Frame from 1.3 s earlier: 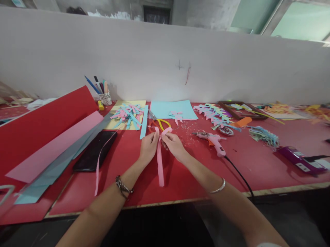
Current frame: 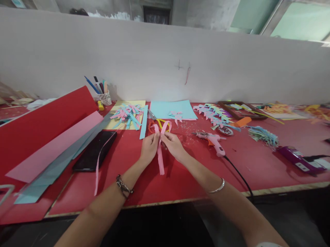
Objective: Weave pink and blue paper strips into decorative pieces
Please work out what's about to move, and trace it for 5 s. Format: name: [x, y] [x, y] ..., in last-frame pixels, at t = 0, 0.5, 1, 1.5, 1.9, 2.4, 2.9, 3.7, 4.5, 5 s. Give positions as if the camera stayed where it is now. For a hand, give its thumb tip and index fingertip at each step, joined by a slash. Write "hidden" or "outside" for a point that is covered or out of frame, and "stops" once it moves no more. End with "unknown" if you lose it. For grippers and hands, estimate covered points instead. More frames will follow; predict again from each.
pink paper strip, split lengthwise: [160, 145] [161, 142] [159, 139] [161, 139] [162, 136] [163, 135] [162, 134] [164, 132] [164, 131] [162, 130]

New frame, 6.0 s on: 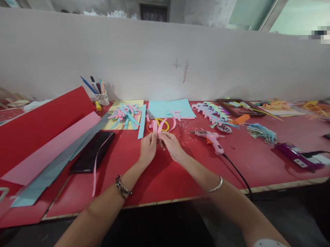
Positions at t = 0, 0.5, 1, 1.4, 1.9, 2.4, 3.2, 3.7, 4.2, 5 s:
pink paper strip, split lengthwise: [159, 128] [158, 127] [159, 137] [158, 158] [126, 152] [122, 156] [120, 141] [112, 149] stops
single narrow pink paper strip: [95, 164] [95, 164] [95, 164] [95, 164] [95, 164] [104, 151] [105, 148] [98, 161] stops
long blue paper strip: [142, 122] [142, 122] [142, 122] [142, 122] [142, 122] [142, 121] [144, 105] [135, 139] [133, 140] [155, 163]
left hand: [156, 131]/[155, 142] [154, 131]/[154, 139] [155, 151]/[151, 164] [147, 174]/[139, 192] [108, 176]/[109, 184] [106, 177]/[106, 174] [130, 172]/[128, 159] [142, 136]/[144, 134] [120, 132]/[108, 117] [143, 161]/[143, 168]
right hand: [159, 136]/[161, 143] [157, 139]/[161, 145] [156, 146]/[155, 151] [147, 128]/[150, 128] [114, 125]/[113, 124] [136, 130]/[144, 124] [154, 125]/[150, 114] [161, 178]/[152, 170] [161, 151]/[165, 157] [164, 160]/[164, 164]

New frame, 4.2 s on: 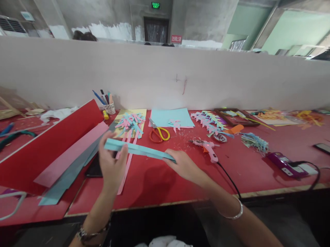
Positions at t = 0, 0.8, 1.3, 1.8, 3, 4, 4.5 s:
long blue paper strip: [140, 150] [158, 170] [150, 171] [154, 169] [171, 164] [161, 158] [172, 179]
left hand: [131, 145]/[121, 132] [148, 168]/[148, 174] [129, 159]/[130, 163] [133, 170]/[122, 183] [110, 155]/[104, 148] [142, 143]/[145, 140] [160, 146]/[159, 145]
right hand: [163, 160]/[166, 164] [165, 168]/[166, 171] [176, 165]/[175, 169] [189, 160]/[190, 164] [174, 165]/[175, 170] [163, 160]/[163, 165] [159, 150]/[161, 149]

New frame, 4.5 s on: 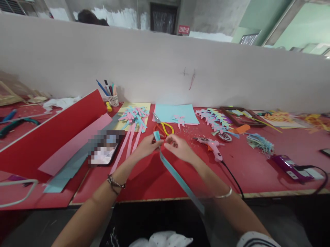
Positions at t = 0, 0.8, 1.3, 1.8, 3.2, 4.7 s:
long blue paper strip: [175, 175] [166, 183] [164, 184] [175, 179] [167, 181] [164, 171]
left hand: [165, 142]/[163, 140] [163, 136]/[162, 141] [161, 133]/[158, 141] [165, 135]/[164, 139] [163, 136]/[161, 144] [162, 135]/[161, 141]
right hand: [163, 145]/[166, 144] [163, 135]/[164, 139] [160, 135]/[164, 141] [164, 132]/[166, 138] [159, 135]/[164, 142] [162, 135]/[165, 141]

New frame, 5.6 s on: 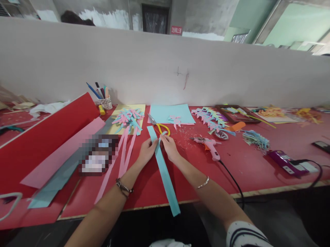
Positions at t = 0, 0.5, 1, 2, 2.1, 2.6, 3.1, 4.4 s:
long blue paper strip: [164, 172] [164, 166] [159, 166] [159, 162] [159, 160] [159, 158] [158, 155] [156, 154]

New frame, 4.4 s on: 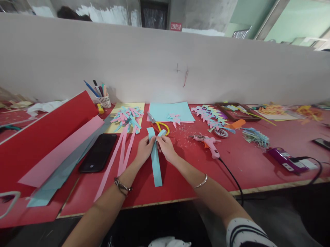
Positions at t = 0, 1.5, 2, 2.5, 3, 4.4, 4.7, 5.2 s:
long blue paper strip: [155, 152] [156, 148] [155, 148] [155, 145] [155, 144] [155, 141] stops

